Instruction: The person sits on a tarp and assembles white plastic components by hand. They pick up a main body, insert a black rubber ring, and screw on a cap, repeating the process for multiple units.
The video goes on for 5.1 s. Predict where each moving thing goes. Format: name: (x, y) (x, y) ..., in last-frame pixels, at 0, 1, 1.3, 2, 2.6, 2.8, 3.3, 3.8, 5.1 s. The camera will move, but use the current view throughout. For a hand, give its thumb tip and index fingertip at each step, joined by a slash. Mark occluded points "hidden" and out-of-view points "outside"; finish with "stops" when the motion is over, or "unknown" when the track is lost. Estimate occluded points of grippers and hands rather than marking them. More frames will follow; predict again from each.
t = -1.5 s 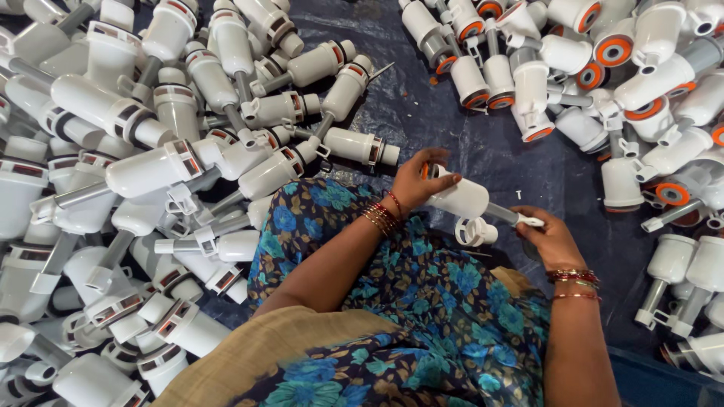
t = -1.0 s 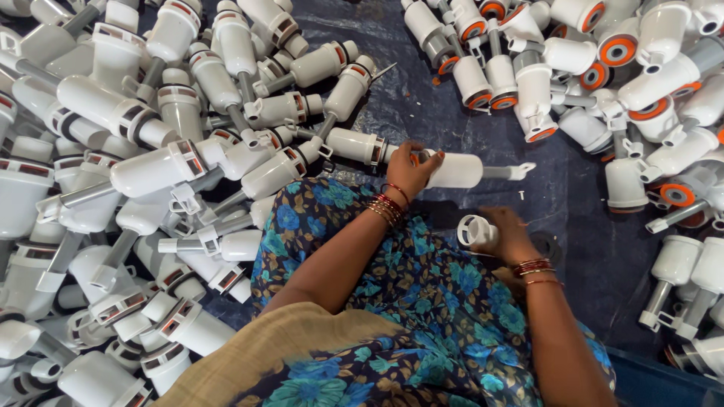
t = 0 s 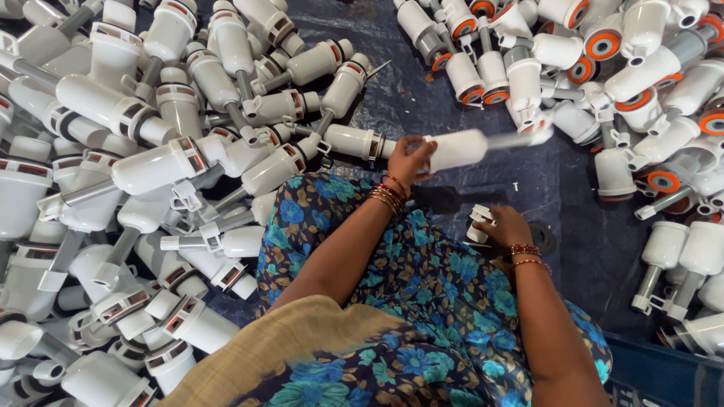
white valve body with orange seal: (458, 149) (447, 154) (457, 161) (477, 163) (479, 166) (480, 168) (476, 173) (482, 170) (483, 167)
white slotted cap: (481, 223) (531, 191) (515, 206) (477, 209) (467, 216) (466, 218) (455, 221) (462, 214) (467, 206)
left hand: (436, 144)/(423, 139) (440, 161)/(431, 152) (446, 169)/(446, 170) (470, 203)/(474, 187) (465, 207)/(470, 193) (469, 212)/(473, 196) (460, 210)/(459, 199) (460, 202)/(461, 194) (461, 196)/(461, 184)
right hand: (474, 224)/(490, 221) (549, 186)/(546, 179) (539, 209)/(524, 192) (494, 208)/(491, 196) (472, 212)/(483, 200) (467, 215)/(478, 202) (464, 213)/(471, 205) (474, 207)/(480, 202) (482, 207)/(486, 197)

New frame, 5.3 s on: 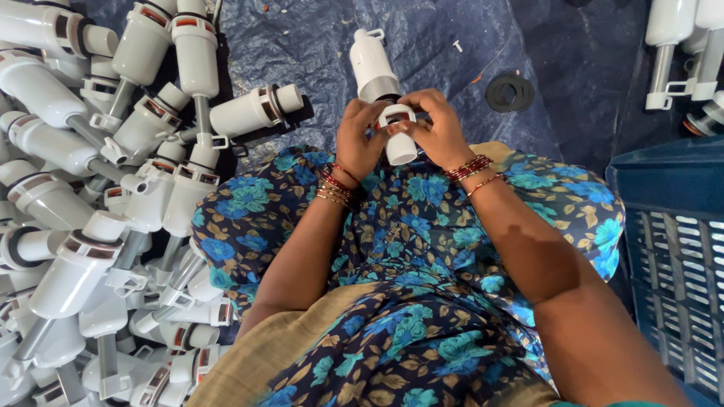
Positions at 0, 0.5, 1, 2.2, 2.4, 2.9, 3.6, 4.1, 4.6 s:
white slotted cap: (398, 132) (393, 136) (390, 148) (385, 157) (382, 144) (382, 152) (383, 128) (384, 118) (378, 117)
left hand: (391, 129)/(386, 106) (385, 127)/(378, 108) (386, 138)/(382, 120) (377, 146)/(380, 130) (380, 134)/(374, 116) (378, 140)/(377, 125) (370, 119)/(368, 105) (401, 147)/(368, 99) (388, 137)/(367, 89)
right hand: (400, 124)/(405, 103) (395, 128)/(399, 107) (386, 140)/(391, 122) (384, 150)/(388, 131) (388, 137)/(393, 118) (381, 144)/(389, 125) (396, 122)/(397, 107) (400, 114)/(400, 103) (393, 115)/(397, 92)

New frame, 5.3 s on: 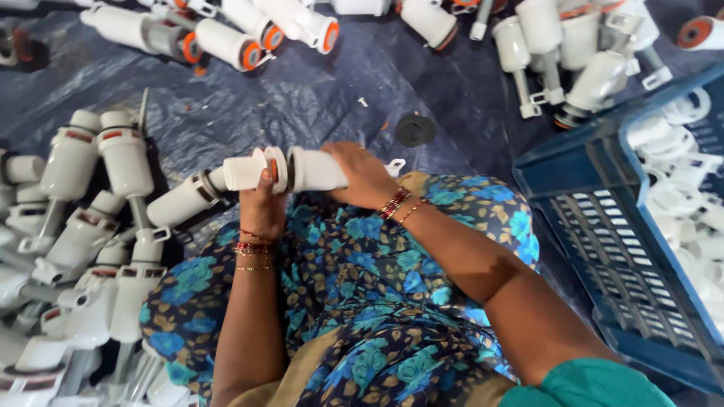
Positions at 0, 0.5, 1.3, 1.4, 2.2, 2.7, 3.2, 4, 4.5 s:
white valve body with orange seal: (321, 170) (321, 178) (325, 188) (325, 188) (316, 184) (313, 194) (321, 202) (318, 197) (312, 189)
white slotted cap: (256, 171) (268, 174) (271, 176) (271, 176) (266, 177) (264, 180) (267, 188) (266, 187) (268, 180)
left hand: (257, 170)/(263, 148) (264, 163)/(274, 151) (279, 173)/(285, 153) (279, 176)/(285, 151) (272, 165)/(272, 152) (266, 172)/(264, 159) (273, 184)/(269, 166) (280, 176)/(267, 165) (277, 175)/(267, 163)
right hand: (331, 190)/(324, 149) (326, 200)/(318, 154) (328, 214)/(311, 161) (323, 218)/(311, 161) (313, 209)/(308, 160) (310, 221)/(302, 171) (317, 231)/(296, 182) (316, 222)/(301, 169) (308, 217)/(302, 163)

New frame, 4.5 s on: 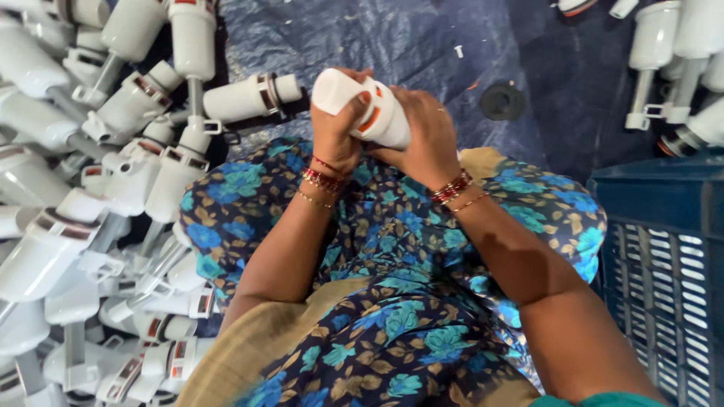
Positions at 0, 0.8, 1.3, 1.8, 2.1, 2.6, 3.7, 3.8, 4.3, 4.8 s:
white valve body with orange seal: (391, 124) (395, 153) (390, 144) (397, 151) (391, 134) (390, 135) (386, 134) (388, 135) (397, 175) (396, 143)
white slotted cap: (351, 99) (353, 119) (354, 113) (358, 122) (350, 112) (351, 112) (342, 115) (346, 116) (360, 153) (356, 132)
left hand: (363, 97)/(354, 81) (369, 128)/(362, 102) (375, 117)/(362, 87) (379, 128)/(369, 103) (371, 106)/(351, 86) (370, 105)/(347, 85) (351, 99)/(341, 84) (356, 105)/(347, 90) (377, 154)/(369, 135) (379, 129)/(361, 108)
right hand: (375, 154)/(390, 92) (380, 184)/(366, 114) (373, 169)/(377, 104) (379, 184)/(373, 110) (372, 159)/(383, 100) (366, 157)/(382, 102) (365, 163)/(387, 99) (367, 151)/(389, 100) (377, 199)/(377, 130) (366, 157)/(392, 110)

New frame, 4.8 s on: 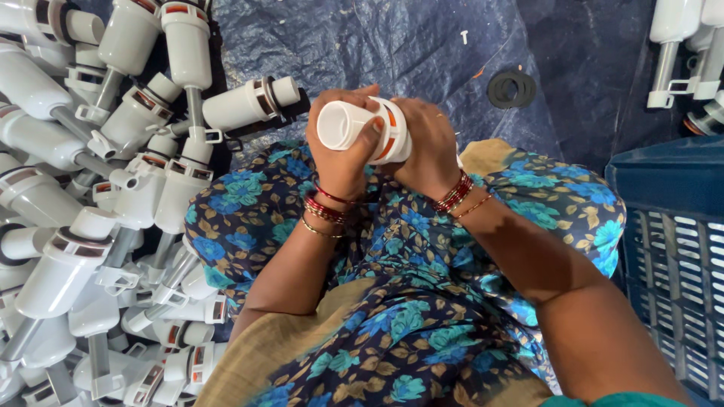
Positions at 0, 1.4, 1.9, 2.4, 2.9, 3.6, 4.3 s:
white valve body with orange seal: (396, 136) (385, 118) (393, 114) (395, 115) (394, 113) hidden hidden
white slotted cap: (354, 127) (393, 98) (404, 95) (397, 87) (398, 71) hidden hidden
black rubber ring: (510, 89) (514, 55) (408, 92) hidden hidden hidden hidden
white valve body with orange seal: (675, 20) (675, 20) (675, 20) (675, 20) (675, 20) (675, 20) outside
left hand: (378, 123)/(358, 102) (412, 119)/(393, 82) (402, 113)/(397, 75) (381, 95)/(387, 59) (390, 91)/(380, 54) (229, 91)/(173, 98) (332, 77)/(320, 49)
right hand: (368, 151)/(391, 102) (529, 53)/(533, 39) (432, 82)/(425, 68) (404, 103)/(399, 55) (401, 99)/(402, 61) (607, 8)/outside (690, 62)/(721, 52)

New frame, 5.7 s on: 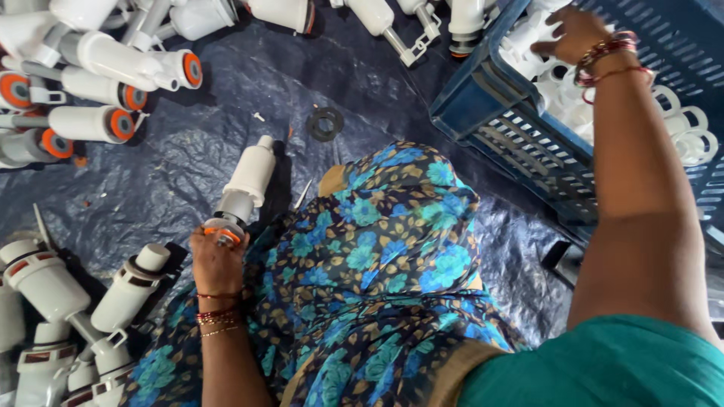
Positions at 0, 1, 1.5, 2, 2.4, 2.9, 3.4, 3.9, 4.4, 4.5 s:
white slotted cap: hidden hidden (567, 14) (499, 48) (343, 99) (367, 64) stops
white slotted cap: hidden hidden hidden (545, 46) (373, 128) (367, 99) stops
white slotted cap: hidden hidden hidden hidden (399, 70) (346, 38) stops
bunch of white slotted caps: hidden hidden hidden hidden (583, 95) (583, 95) (583, 95) (590, 99) (604, 95) (627, 72)
left hand: (222, 233)/(216, 228) (197, 238)/(209, 234) (199, 235)/(213, 230) (203, 233)/(212, 230) (208, 236)/(215, 232) (215, 233)/(222, 228) (199, 230)/(215, 227) (203, 231)/(219, 227) stops
right hand: (530, 50)/(552, 21) (520, 61)/outside (561, 40)/(569, 16) (575, 20)/(586, 3) (369, 106)/(351, 82) (389, 82)/(387, 44) (569, 132)/(590, 87) (562, 123)/(581, 98) (588, 136)/(607, 95) (609, 131)/(629, 74)

